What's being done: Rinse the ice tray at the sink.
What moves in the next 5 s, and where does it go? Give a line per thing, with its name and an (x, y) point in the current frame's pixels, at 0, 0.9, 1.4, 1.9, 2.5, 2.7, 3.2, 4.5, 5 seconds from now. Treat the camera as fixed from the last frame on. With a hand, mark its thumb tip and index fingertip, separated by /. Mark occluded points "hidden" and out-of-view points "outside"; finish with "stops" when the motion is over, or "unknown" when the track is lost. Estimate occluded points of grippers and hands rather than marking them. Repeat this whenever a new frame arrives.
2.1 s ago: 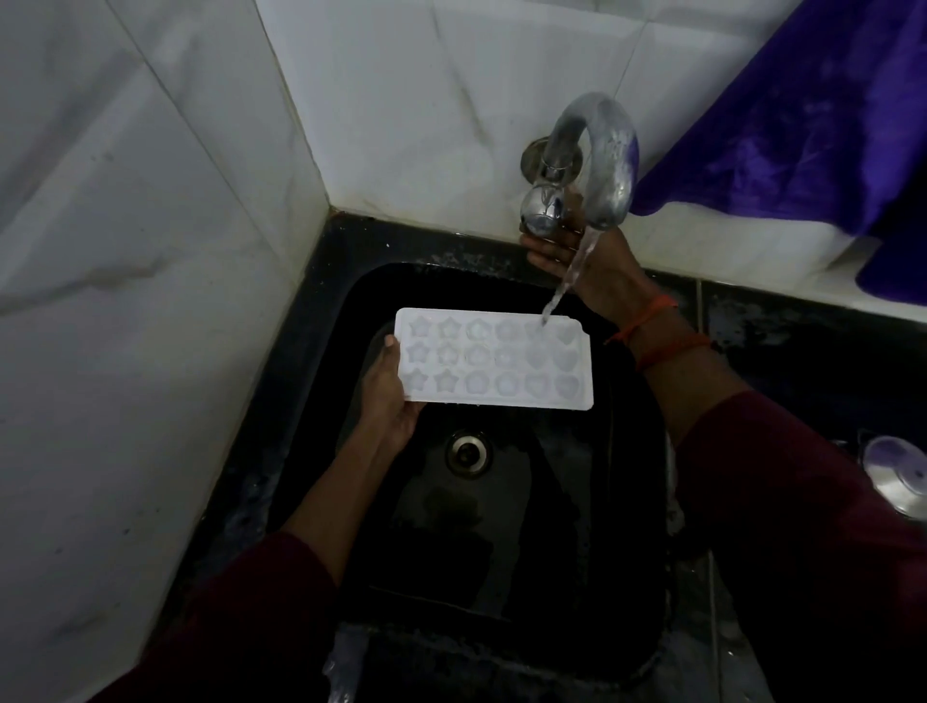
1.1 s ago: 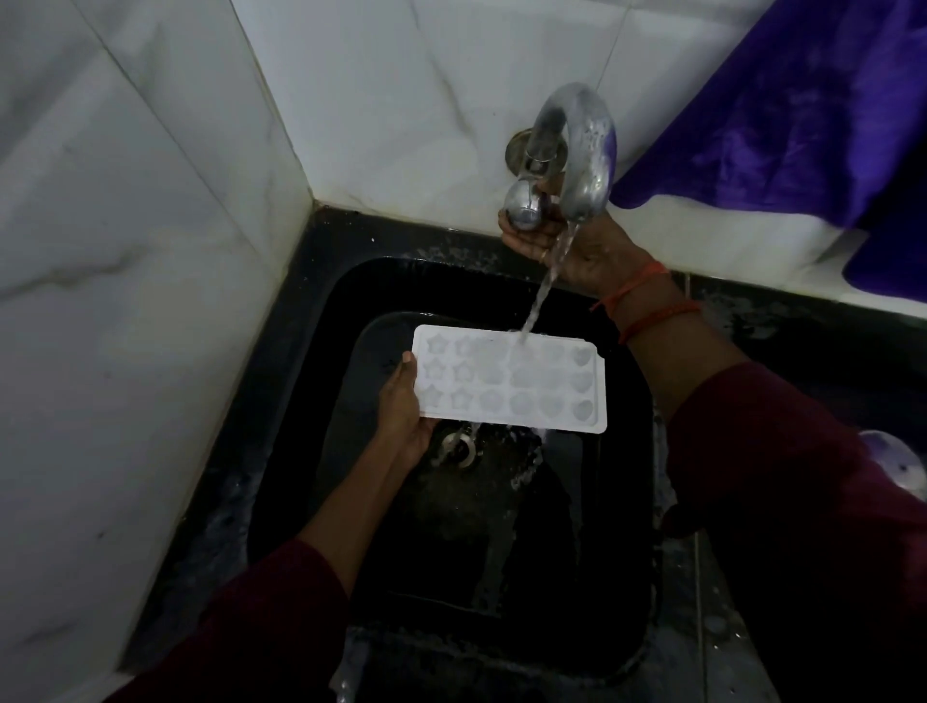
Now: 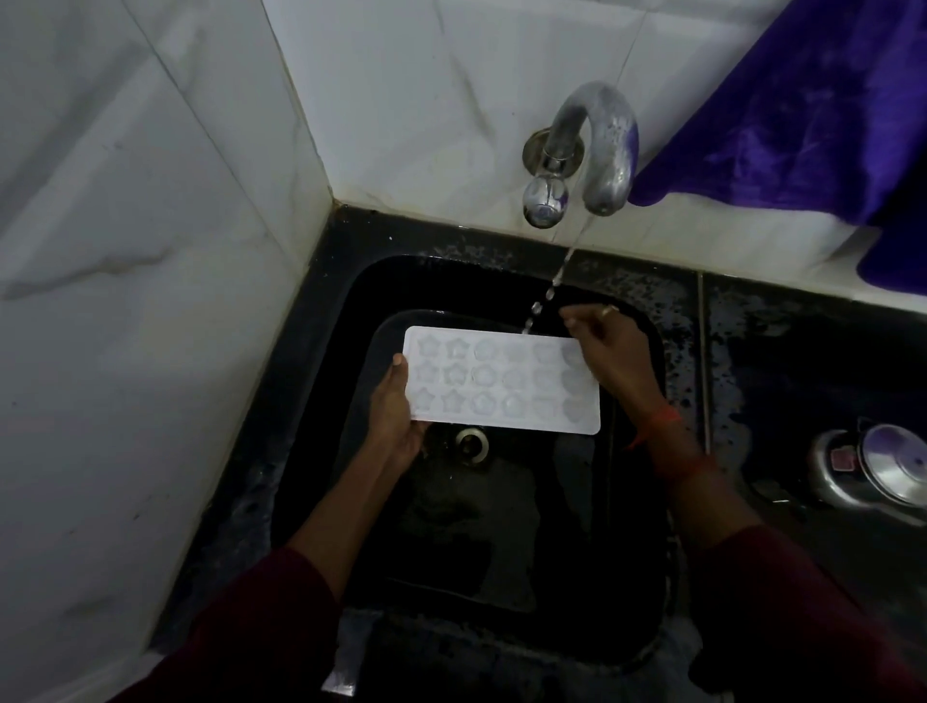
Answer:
white ice tray: (501, 380) (495, 427) (495, 430) (491, 427) stops
left hand: (402, 355)/(429, 359) (392, 393)/(423, 395) (391, 400)/(421, 403) stops
right hand: (571, 323)/(560, 318) (560, 397)/(568, 392) (566, 398)/(570, 395) (561, 397)/(559, 403) (562, 398)/(556, 404) (560, 382)/(556, 378) (557, 444)/(561, 415) (539, 452)/(563, 427) (539, 449)/(564, 420)

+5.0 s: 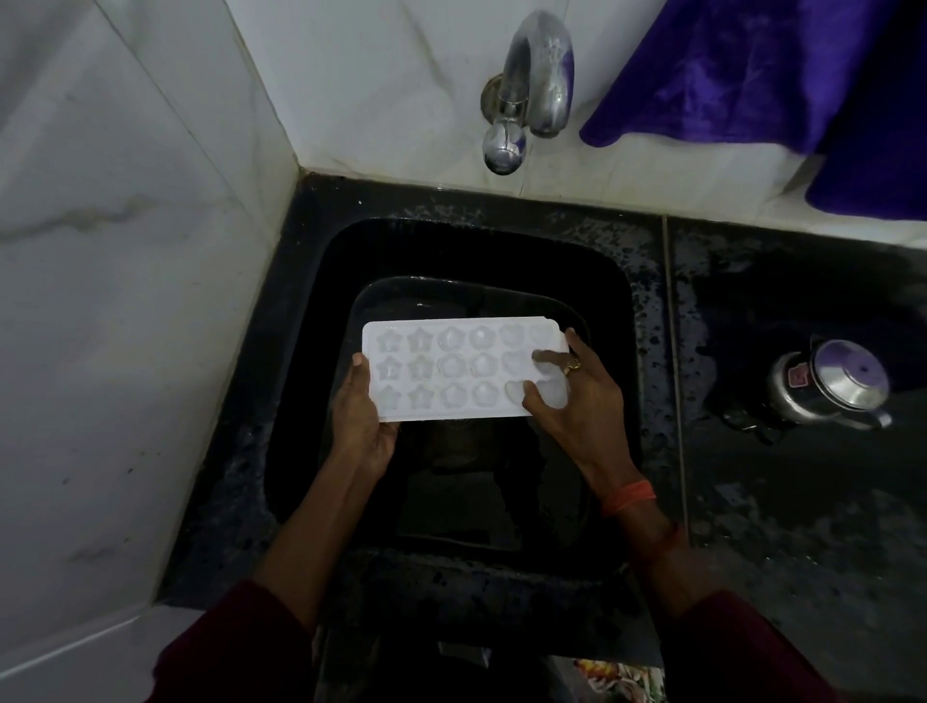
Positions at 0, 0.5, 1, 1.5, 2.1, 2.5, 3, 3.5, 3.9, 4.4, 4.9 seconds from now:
right hand: (514, 387)/(537, 360) (518, 416)/(543, 391) (518, 404)/(539, 375) (518, 411)/(539, 386) (525, 423)/(546, 399) (529, 421)/(553, 389) (525, 418)/(534, 383) (520, 420)/(511, 392) (519, 417)/(529, 396) (519, 419)/(513, 399) (507, 423)/(519, 371)

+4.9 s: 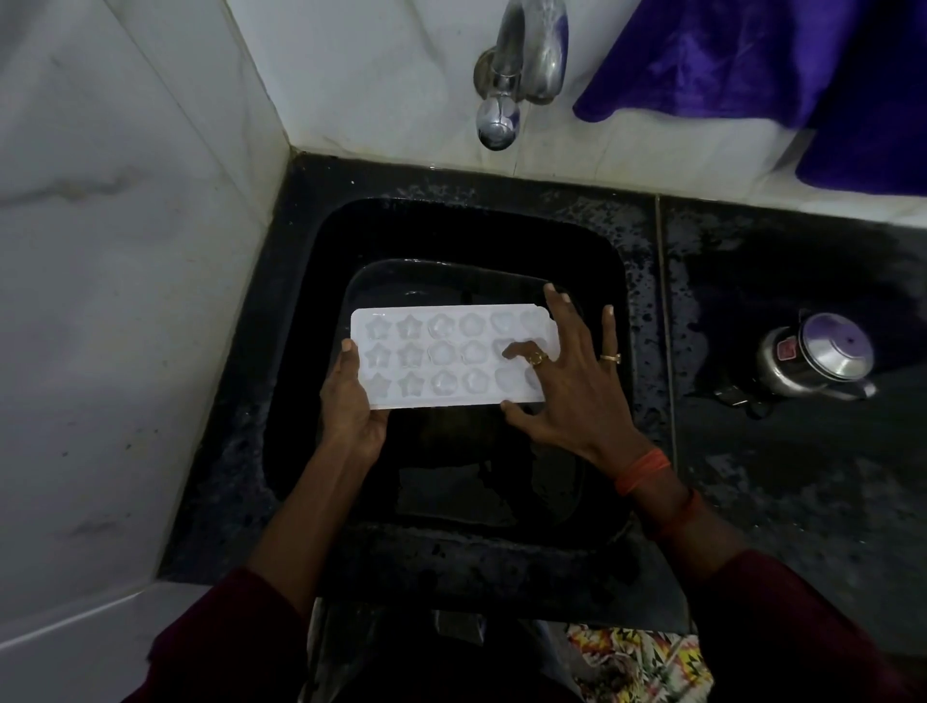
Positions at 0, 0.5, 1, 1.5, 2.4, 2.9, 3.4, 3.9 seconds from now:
right hand: (503, 397)/(515, 347) (496, 410)/(509, 356) (497, 411)/(508, 354) (498, 408)/(514, 352) (491, 413)/(506, 358) (473, 386)/(509, 331) (492, 349)/(509, 331) (489, 353)/(505, 337)

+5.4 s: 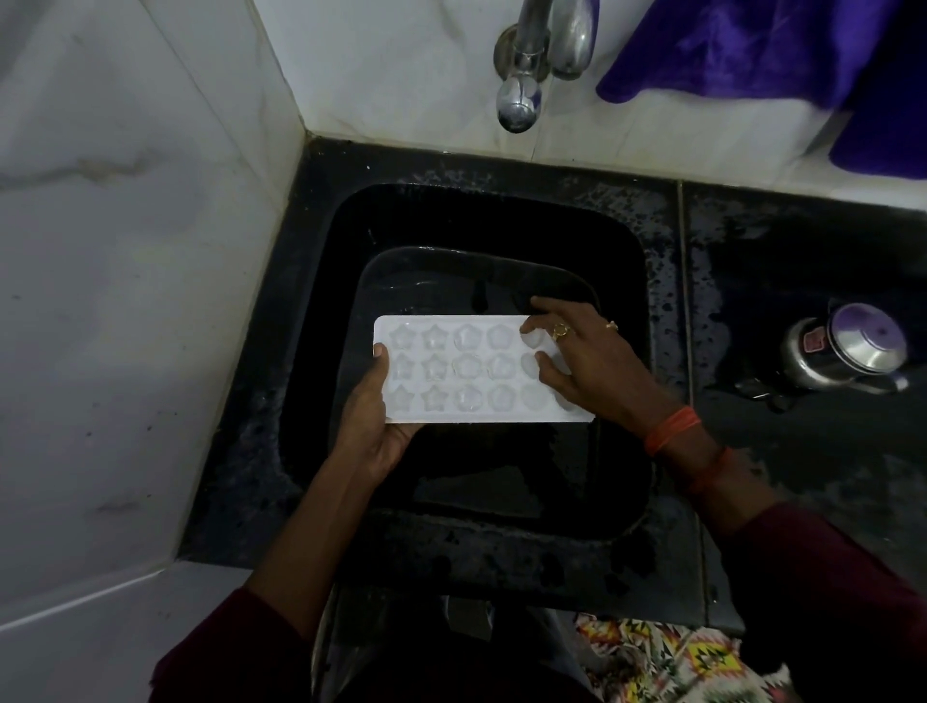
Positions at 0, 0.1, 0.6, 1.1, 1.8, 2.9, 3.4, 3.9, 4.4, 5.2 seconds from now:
right hand: (535, 356)/(528, 325) (534, 357)/(521, 318) (534, 357)/(513, 336) (529, 357)/(517, 336) (506, 366)/(505, 355) (510, 377)/(512, 360) (505, 368)/(514, 343) (506, 350)/(512, 334) (477, 393)/(508, 374) (479, 373)/(506, 360)

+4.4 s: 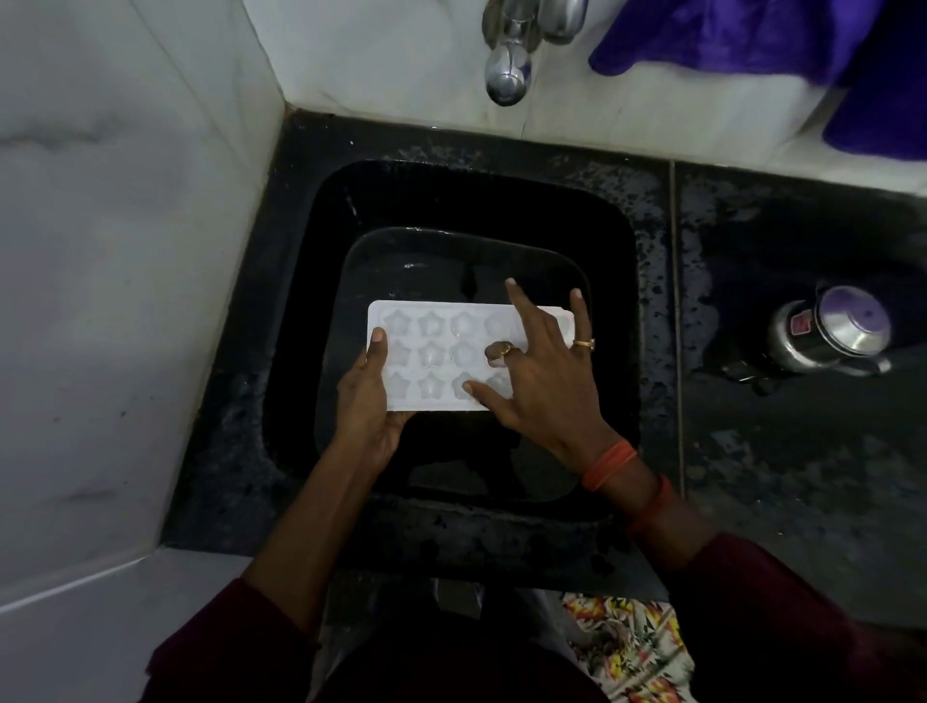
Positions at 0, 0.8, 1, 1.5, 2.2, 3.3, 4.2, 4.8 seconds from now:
white ice tray: (475, 357) (468, 346) (469, 345) (471, 343) (472, 338) (468, 342) stops
left hand: (387, 332)/(408, 340) (378, 325)/(400, 330) (377, 323)/(401, 330) (382, 322)/(403, 329) (379, 318)/(400, 322) (378, 320)/(398, 327) stops
right hand: (464, 377)/(497, 357) (467, 356)/(494, 344) (466, 357)/(495, 343) (469, 355)/(500, 336) (473, 350)/(502, 320) (465, 383)/(498, 375) (467, 372)/(489, 358) (472, 376)/(501, 364)

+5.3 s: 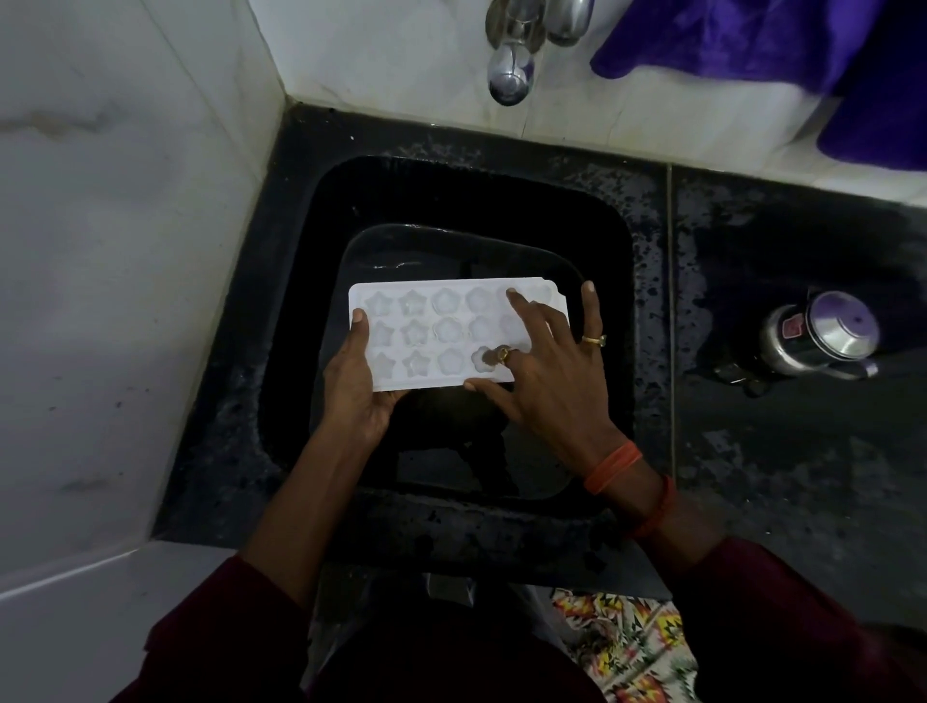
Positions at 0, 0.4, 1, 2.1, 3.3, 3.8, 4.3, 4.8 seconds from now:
right hand: (466, 372)/(504, 359) (472, 378)/(477, 346) (475, 384)/(475, 362) (476, 380)/(466, 373) (472, 372)/(460, 369) (474, 383)/(458, 372) (472, 386)/(457, 374) (445, 359)/(451, 329)

